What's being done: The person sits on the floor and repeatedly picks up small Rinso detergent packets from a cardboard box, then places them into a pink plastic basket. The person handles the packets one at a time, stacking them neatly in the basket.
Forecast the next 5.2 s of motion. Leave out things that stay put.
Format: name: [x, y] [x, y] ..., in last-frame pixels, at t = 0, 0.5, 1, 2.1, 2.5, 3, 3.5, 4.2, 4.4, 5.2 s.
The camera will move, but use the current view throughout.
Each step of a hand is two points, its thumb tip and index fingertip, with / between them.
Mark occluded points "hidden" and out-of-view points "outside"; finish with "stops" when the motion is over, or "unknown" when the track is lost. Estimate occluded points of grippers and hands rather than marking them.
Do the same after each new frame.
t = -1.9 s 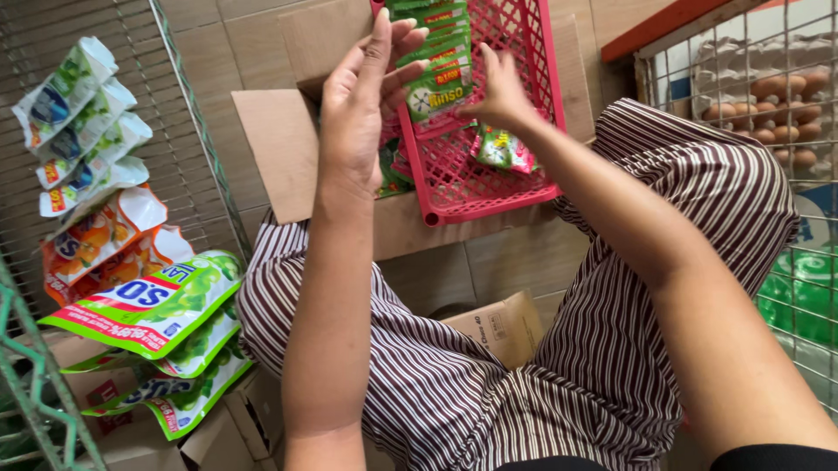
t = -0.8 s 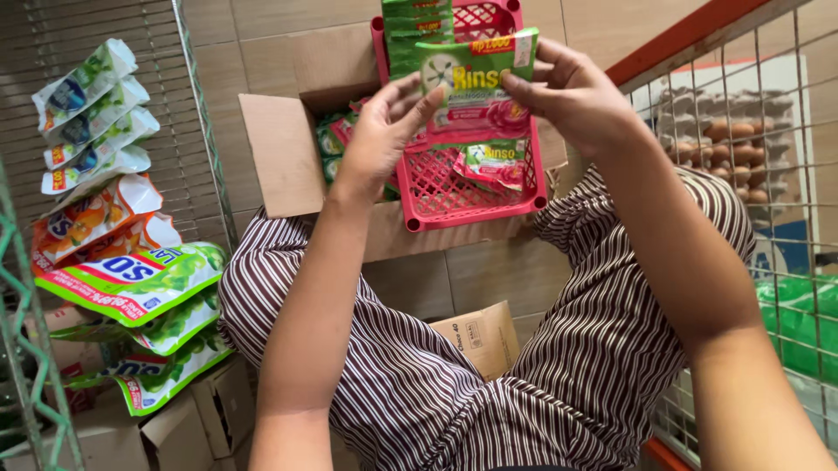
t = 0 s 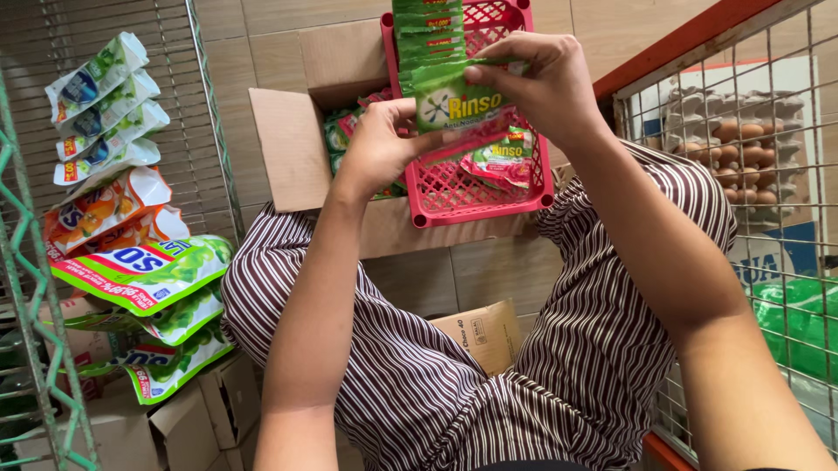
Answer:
green and pink Rinso packet: [465, 105] [443, 89] [435, 84] [433, 114] [426, 111] [439, 124] stops
green and pink Rinso packet: [501, 157] [501, 157] [501, 157] [501, 157] [501, 157] [495, 146] [479, 81] [462, 41] [462, 40] [457, 48]
left hand: [454, 140]/[454, 118] [438, 106]/[437, 83] [427, 79]/[431, 72] [377, 47]/[399, 55] [373, 43]/[397, 51] [370, 53]/[399, 59] [419, 92]/[398, 75] [430, 92]/[428, 67] [428, 95]/[426, 67] [437, 105]/[430, 66]
right hand: [472, 74]/[476, 64] [458, 114]/[449, 89] [463, 87]/[457, 80] [452, 120]/[457, 115] [446, 112]/[473, 92] [513, 133]/[508, 116] [503, 84]/[504, 75] [482, 75]/[472, 62] [482, 80]/[473, 58] [488, 70]/[476, 58]

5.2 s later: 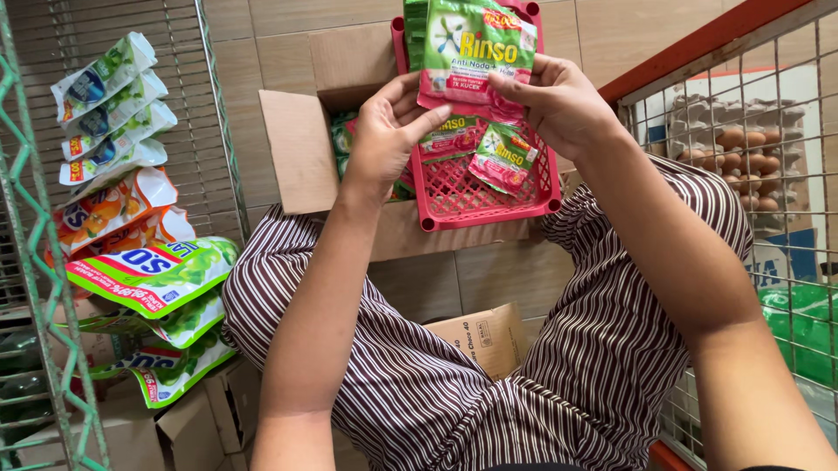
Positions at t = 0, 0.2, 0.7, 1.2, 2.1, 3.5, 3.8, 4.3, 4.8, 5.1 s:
green and pink Rinso packet: [477, 58] [485, 58] [489, 58] [462, 55] [433, 120] [447, 123] stops
green and pink Rinso packet: [504, 157] [504, 157] [504, 157] [504, 157] [504, 157] [495, 159] [497, 159] [520, 82] [533, 92] [514, 77]
left hand: [447, 111]/[440, 73] [454, 118]/[444, 85] [436, 101]/[436, 89] [412, 75]/[400, 61] [420, 69]/[414, 60] [425, 79]/[427, 75] [427, 80]/[432, 75] [476, 112]/[447, 61] [494, 140]/[497, 123] [481, 123]/[481, 99]
right hand: [498, 78]/[486, 66] [496, 83]/[490, 61] [495, 81]/[490, 64] [487, 87]/[483, 71] [451, 148]/[483, 128] [506, 159]/[521, 141] [505, 163]/[513, 157] [529, 111]/[523, 99] [568, 70]/[553, 73] [539, 99]/[527, 91]

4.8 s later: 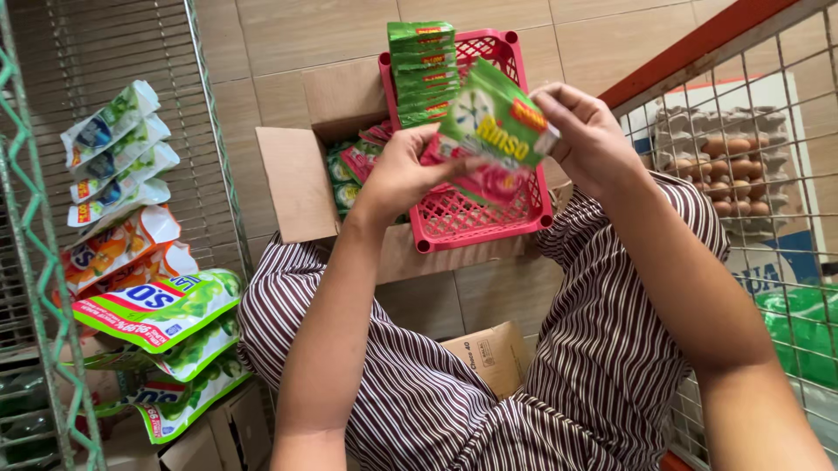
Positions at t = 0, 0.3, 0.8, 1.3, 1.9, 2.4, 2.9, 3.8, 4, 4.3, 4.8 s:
green and pink Rinso packet: [495, 133] [478, 118] [466, 117] [443, 161] [437, 172] [436, 170] [438, 155] [435, 154] [435, 152] [424, 153] [424, 153]
left hand: [479, 165]/[482, 148] [465, 150]/[465, 127] [451, 132]/[446, 116] [398, 96]/[394, 84] [393, 88]/[401, 82] [396, 89]/[404, 83] [398, 84]/[408, 80] [382, 87]/[392, 82] [375, 84]/[384, 77] [331, 77]/[348, 69] [296, 82]/[314, 74]
right hand: [544, 96]/[531, 100] [521, 123]/[509, 116] [502, 130]/[492, 111] [475, 161]/[472, 145] [460, 171]/[463, 160] [442, 201]/[477, 141] [444, 180]/[477, 125] [435, 187]/[477, 123] [433, 186]/[479, 120] [430, 177]/[438, 112] [364, 157]/[375, 129]

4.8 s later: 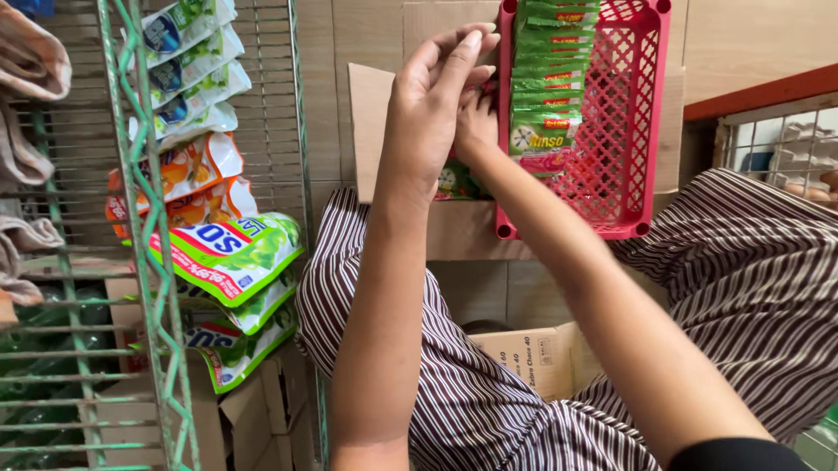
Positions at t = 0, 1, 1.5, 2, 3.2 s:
bunch of Rinso packets: hidden [482, 134] [673, 132] [634, 106] [648, 132]
left hand: [469, 42]/[485, 32] [460, 47]/[476, 33] [592, 123]/[596, 137] [615, 103]/[589, 82] [641, 134]/[621, 108]
right hand: [450, 119]/[468, 88] [508, 124]/[495, 102] [692, 153]/[709, 124] [607, 211]/[617, 172] [691, 139]/[687, 99]

